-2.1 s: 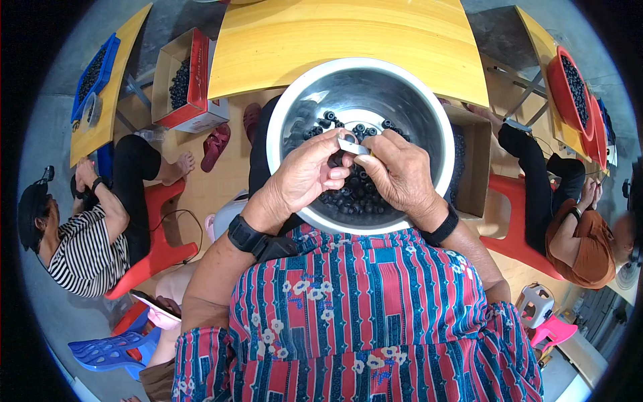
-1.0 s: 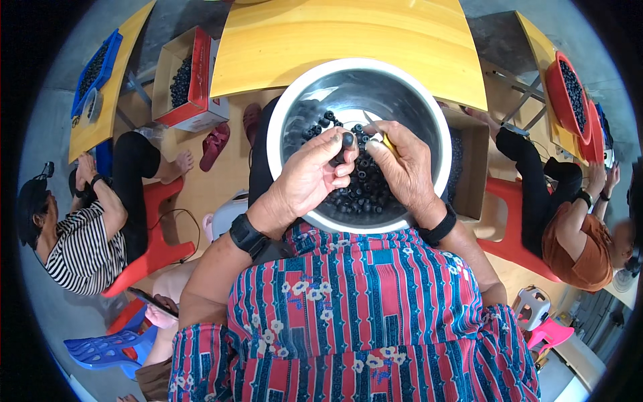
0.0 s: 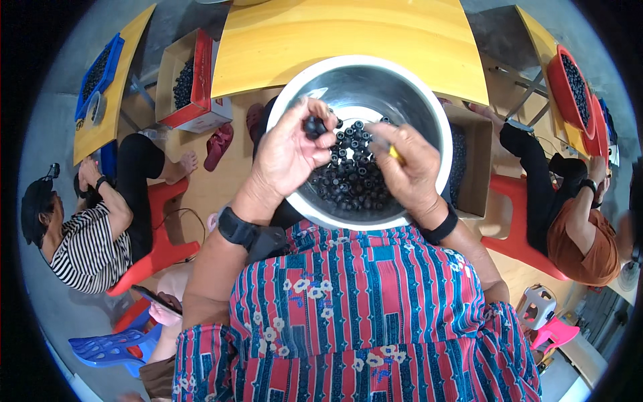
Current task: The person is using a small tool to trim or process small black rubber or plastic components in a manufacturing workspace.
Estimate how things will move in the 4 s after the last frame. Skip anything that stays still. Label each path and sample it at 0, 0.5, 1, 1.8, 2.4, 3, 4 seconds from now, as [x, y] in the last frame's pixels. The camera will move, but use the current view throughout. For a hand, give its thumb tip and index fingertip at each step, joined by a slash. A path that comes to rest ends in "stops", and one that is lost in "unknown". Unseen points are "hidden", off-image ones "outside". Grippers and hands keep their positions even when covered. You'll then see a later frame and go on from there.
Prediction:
small knife with yellow handle: [388, 148] [402, 138] [405, 135] [385, 149] [356, 152] [358, 150] [355, 156]
small black rubber part: hidden hidden [341, 125] [362, 150] [347, 141] [348, 142] [341, 140]
left hand: [302, 99]/[321, 114] [335, 120]/[336, 115] [343, 131]/[342, 122] [351, 144]/[363, 147] [338, 142]/[351, 138] [340, 144]/[352, 139] [334, 137]/[346, 131]
right hand: [381, 145]/[371, 127] [387, 134]/[380, 115] [387, 132]/[385, 115] [362, 159]/[358, 137] [356, 162]/[362, 148] [362, 160]/[366, 146] [361, 163]/[342, 125]

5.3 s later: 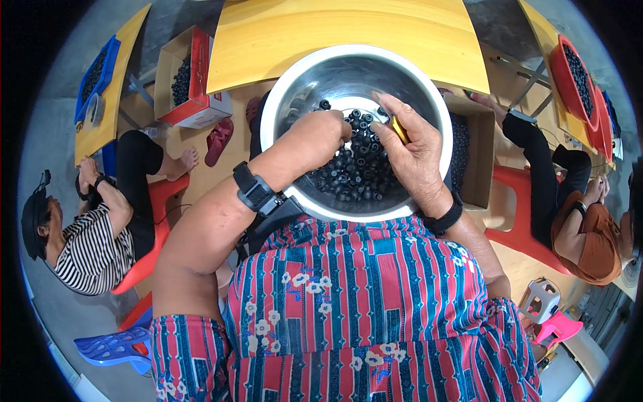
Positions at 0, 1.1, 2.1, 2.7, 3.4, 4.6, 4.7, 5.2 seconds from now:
small knife with yellow handle: [396, 125] [384, 135] [352, 139] [353, 137] [356, 139] [364, 120] [371, 120] [351, 148]
left hand: [339, 141]/[342, 138] [346, 129]/[363, 131] [330, 126]/[346, 125] [330, 126]/[347, 125] [329, 125]/[346, 126] [335, 128]/[348, 135] [332, 124]/[345, 130] [329, 120]/[345, 119]
right hand: [374, 127]/[377, 98] [359, 148]/[359, 124] [352, 151]/[363, 140] [354, 146]/[363, 139] [360, 147]/[366, 142] [368, 128]/[371, 128] [366, 131]/[364, 122] [351, 157]/[343, 115]

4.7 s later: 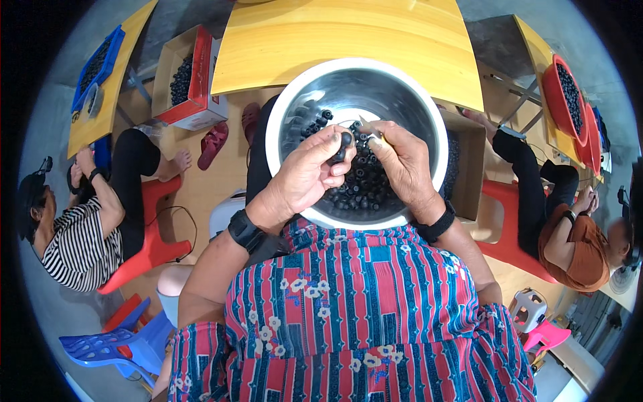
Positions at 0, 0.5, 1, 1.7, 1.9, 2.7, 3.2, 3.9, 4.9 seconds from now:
small knife with yellow handle: [374, 132] [353, 158] [346, 141] [393, 150] [393, 145] [389, 149] [358, 156] [377, 138] [360, 158]
small black rubber part: [346, 139] [342, 137] [305, 70] [349, 163] [351, 159] hidden hidden hidden hidden
small black rubber part: hidden hidden hidden [366, 146] [366, 141] [361, 148] [352, 145] stops
left hand: [337, 133]/[349, 140] [333, 129]/[348, 129] [295, 64]/[312, 74] [350, 125]/[373, 140] [343, 126]/[368, 142] [350, 140]/[367, 141] [342, 139]/[358, 141] [344, 143]/[359, 145] [341, 143]/[356, 141]
right hand: [369, 142]/[366, 133] [352, 166]/[348, 125] [353, 152]/[353, 132] [369, 153]/[370, 132] [366, 148]/[369, 137] [361, 159]/[367, 139] [357, 168]/[367, 153] [376, 150]/[377, 144] [358, 170]/[367, 156]

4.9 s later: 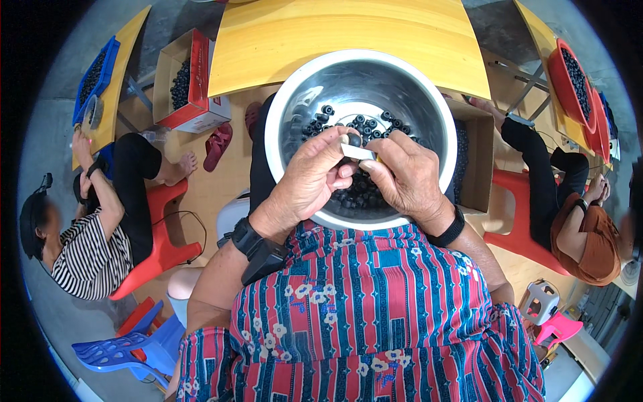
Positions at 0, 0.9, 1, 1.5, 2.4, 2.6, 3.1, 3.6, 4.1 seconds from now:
small knife with yellow handle: [363, 154] [364, 151] [364, 151] [369, 131] [392, 145] [391, 143] [364, 145] [376, 136] [388, 126]
small black rubber part: [354, 141] [357, 139] [357, 139] [354, 143] [365, 147] [363, 150] [389, 122] hidden hidden
left hand: [341, 139]/[358, 135] [344, 136]/[359, 138] [345, 135]/[358, 139] [342, 138]/[361, 145] [356, 139]/[366, 149] [355, 144]/[366, 149] [389, 107]/[394, 122] [514, 111]/[493, 104] [344, 133]/[351, 138]
right hand: [361, 166]/[370, 151] [363, 163]/[373, 149] [363, 162]/[373, 149] [372, 145]/[380, 139] [365, 152]/[362, 139] [365, 149]/[361, 140] [347, 150]/[349, 139] [339, 141]/[342, 123] [371, 126]/[368, 116]

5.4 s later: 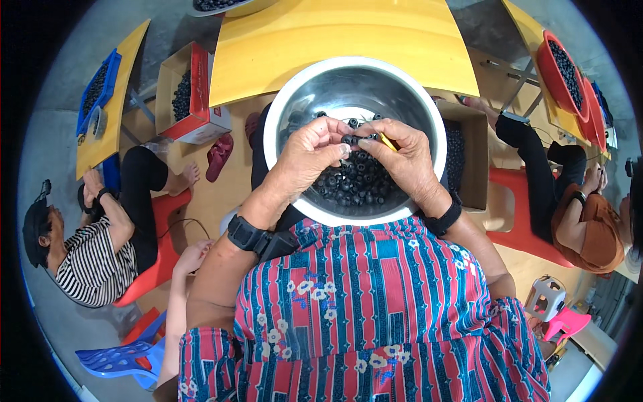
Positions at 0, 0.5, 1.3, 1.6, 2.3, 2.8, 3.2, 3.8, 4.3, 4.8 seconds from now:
small knife with yellow handle: [386, 141] [386, 143] [381, 149] [381, 148] [351, 149] [351, 149] [351, 149] [367, 125] [356, 153] [355, 147]
small black rubber part: [350, 141] [352, 144] [360, 150] [354, 148] [345, 140] [345, 140] [346, 141] [346, 144] [340, 139] [342, 135]
left hand: [345, 147]/[353, 131] [353, 152]/[358, 140] [351, 147]/[358, 147] [349, 144]/[359, 148] [339, 137]/[351, 141] [339, 137]/[352, 143] [339, 137]/[353, 142] [340, 134]/[352, 149] [331, 135]/[348, 136] [331, 132]/[347, 136]
right hand: [363, 145]/[361, 134] [358, 149]/[355, 127] [354, 161]/[356, 141] [354, 160]/[361, 138] [355, 158]/[364, 150] [353, 159]/[365, 151] [352, 159]/[365, 151] [370, 136]/[378, 137] [359, 160]/[343, 128] [359, 154]/[345, 123]

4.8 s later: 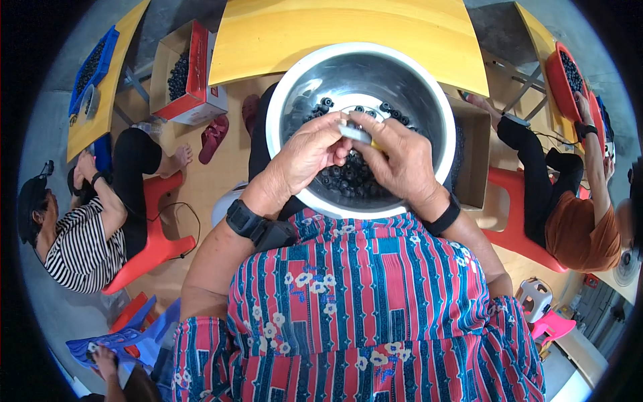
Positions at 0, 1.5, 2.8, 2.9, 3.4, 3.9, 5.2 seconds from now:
small knife with yellow handle: [363, 137] [401, 131] [384, 136] [393, 135] [359, 139] [358, 137] [368, 141]
small black rubber part: hidden [353, 123] [365, 137] [355, 131] [350, 127] stops
left hand: [339, 119]/[355, 124] [347, 113]/[358, 127] [359, 130]/[369, 140] [349, 122]/[364, 131] [341, 125]/[356, 127] [343, 124]/[356, 130] [342, 121]/[360, 127]
right hand: [366, 144]/[355, 112] [377, 134]/[375, 115] [362, 149]/[366, 124] [366, 141]/[372, 121] [359, 150]/[369, 139] [359, 150]/[372, 139] [363, 151]/[357, 116]

